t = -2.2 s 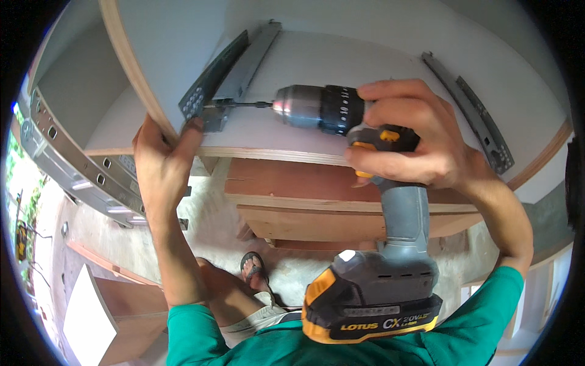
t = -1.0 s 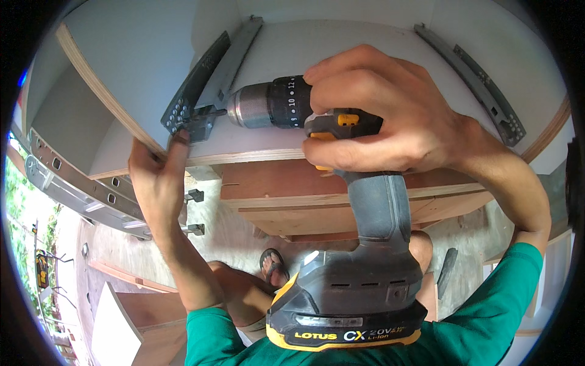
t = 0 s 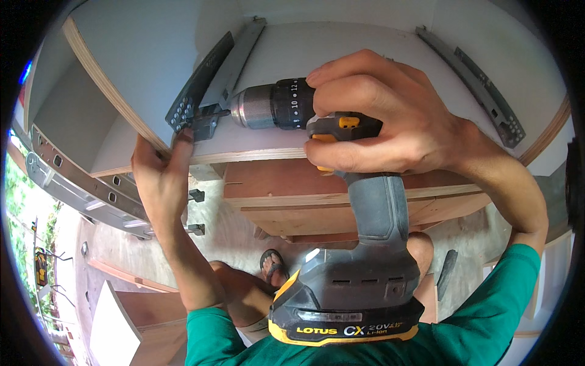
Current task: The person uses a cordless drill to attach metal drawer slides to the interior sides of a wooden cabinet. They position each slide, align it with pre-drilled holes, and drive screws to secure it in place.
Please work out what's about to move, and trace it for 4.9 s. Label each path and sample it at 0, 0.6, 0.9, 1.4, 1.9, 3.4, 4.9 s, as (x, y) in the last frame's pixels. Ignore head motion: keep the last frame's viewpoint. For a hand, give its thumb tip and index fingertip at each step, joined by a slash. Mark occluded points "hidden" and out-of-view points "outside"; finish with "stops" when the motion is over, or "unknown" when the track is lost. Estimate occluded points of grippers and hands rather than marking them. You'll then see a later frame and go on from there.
yellow and grey cordless drill: (373, 194) (388, 179) (390, 172) (393, 173) (390, 166) (393, 166) (473, 266)
left hand: (184, 131)/(170, 121) (194, 132)/(178, 120) (194, 134)/(177, 114) (195, 134)/(176, 113) (196, 132)/(177, 118) (197, 136)/(174, 115) (175, 139)/(177, 136)
right hand: (343, 154)/(320, 153) (350, 152)/(329, 144) (349, 158)/(333, 143) (349, 159)/(333, 143) (352, 149)/(331, 144) (356, 145)/(337, 145) (469, 220)/(480, 231)

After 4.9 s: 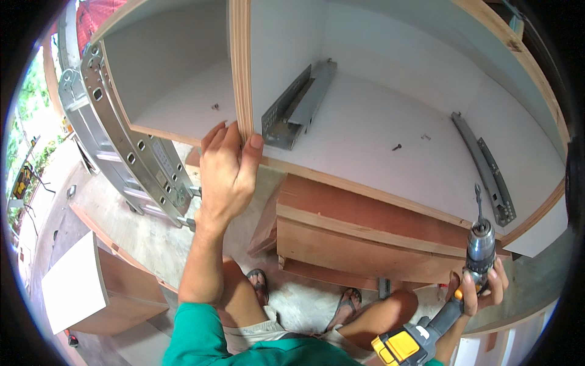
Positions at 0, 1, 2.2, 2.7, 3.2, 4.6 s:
yellow and grey cordless drill: (454, 307) (431, 305) (419, 310) (428, 316) (448, 318) (413, 313)
long black screw: (397, 147) (397, 147) hidden (411, 213) (384, 216) (376, 224)
left hand: (254, 135)/(249, 133) (294, 122)/(292, 107) (389, 140)/(383, 132) (410, 217)/(420, 209) (385, 217)/(389, 211) (371, 220)/(388, 215)
right hand: (457, 271)/(465, 278) (423, 282)/(431, 294) (416, 276)/(422, 286) (416, 283)/(449, 291) (424, 295)/(459, 291) (395, 288)/(418, 293)

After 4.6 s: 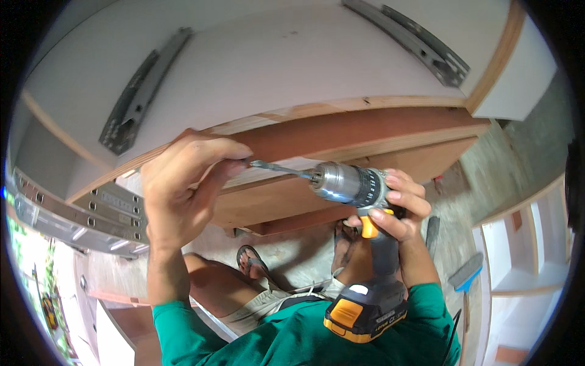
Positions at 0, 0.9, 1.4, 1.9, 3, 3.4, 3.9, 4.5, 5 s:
yellow and grey cordless drill: (379, 242) (405, 234) (387, 247) (385, 245) (390, 174) (313, 33) (287, 25) (267, 43) (256, 46)
long black screw: (247, 162) (239, 151) (260, 166) (258, 174) (127, 60) (150, 22) (175, 29) (170, 49) (165, 50)
left hand: (235, 162)/(240, 148) (229, 158)/(227, 143) (244, 169)/(248, 161) (240, 178)/(248, 168) (113, 78)/(102, 41) (82, 165)/(64, 155) (140, 146)/(108, 138) (117, 161)/(106, 158) (112, 170)/(90, 161)
right hand: (347, 216)/(369, 218) (366, 213)/(399, 190) (354, 225)/(363, 227) (355, 222)/(362, 226) (335, 126)/(326, 118) (281, 29)/(254, 9) (268, 30)/(247, 16) (255, 34)/(233, 29) (249, 35)/(226, 34)

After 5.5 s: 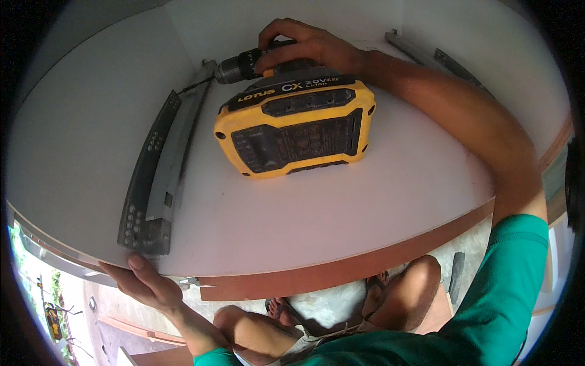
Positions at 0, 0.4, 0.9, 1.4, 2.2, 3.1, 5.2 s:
yellow and grey cordless drill: (292, 93) (287, 95) (293, 100) (297, 102) (293, 106) (329, 92) (328, 81)
long black screw: (179, 92) (181, 91) (184, 91) (184, 93) (184, 95) (190, 99) (182, 86)
right hand: (282, 77)/(255, 75) (281, 78)/(253, 76) (285, 78)/(260, 76) (283, 88)/(258, 74) (280, 90)/(255, 79) (301, 83)/(281, 77) (299, 68)/(277, 60)

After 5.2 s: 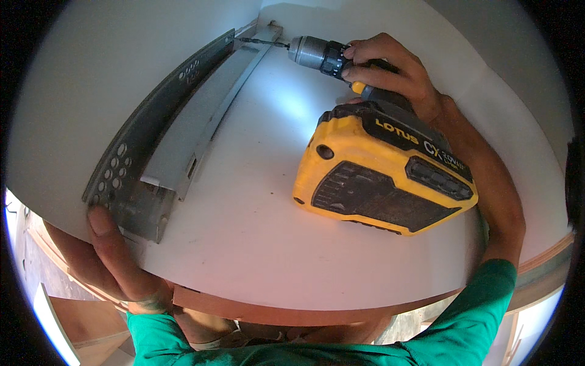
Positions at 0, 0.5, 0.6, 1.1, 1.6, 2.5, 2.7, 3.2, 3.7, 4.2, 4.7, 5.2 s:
yellow and grey cordless drill: (379, 128) (381, 125) (379, 125) (374, 140) (380, 138) (376, 128) (377, 128) (389, 132) (366, 125) (337, 128) (300, 115) (358, 128)
long black screw: (240, 39) (240, 38) (240, 38) (231, 53) (225, 53) (233, 46) (233, 45) (233, 42) (29, 151) stops
right hand: (358, 95)/(347, 77) (353, 97)/(342, 76) (351, 98)/(342, 75) (351, 108)/(343, 77) (366, 101)/(376, 83) (362, 109)/(341, 92) (365, 110)/(343, 92) (372, 108)/(356, 91) (377, 118)/(358, 93) (376, 127)/(349, 96) (372, 120)/(339, 88) (390, 131)/(368, 100)

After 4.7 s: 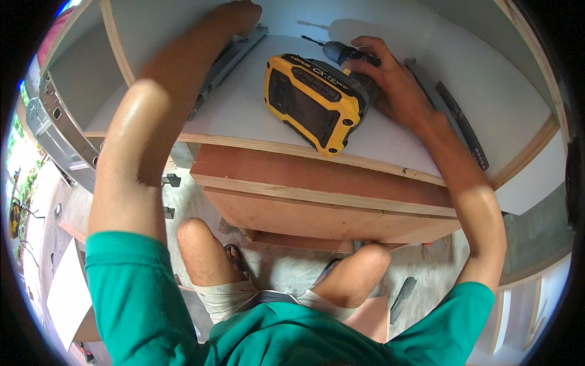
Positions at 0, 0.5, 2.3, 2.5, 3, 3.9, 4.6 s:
yellow and grey cordless drill: (329, 87) (368, 96) (360, 103) (355, 104) (355, 120) (354, 115) (353, 114)
small silver screw: (177, 90) (177, 90) hidden (123, 102) (298, 57) hidden hidden
left hand: (255, 27)/(252, 20) (303, 45)/(301, 41) (131, 89)/(131, 85) (117, 116)/(116, 101) (285, 60)/(288, 50) (282, 13)/(281, 7) (271, 25)/(271, 21)
right hand: (377, 90)/(352, 69) (391, 98)/(372, 76) (387, 104)/(372, 80) (386, 104)/(367, 82) (380, 111)/(363, 86) (388, 93)/(385, 79) (387, 109)/(378, 81)

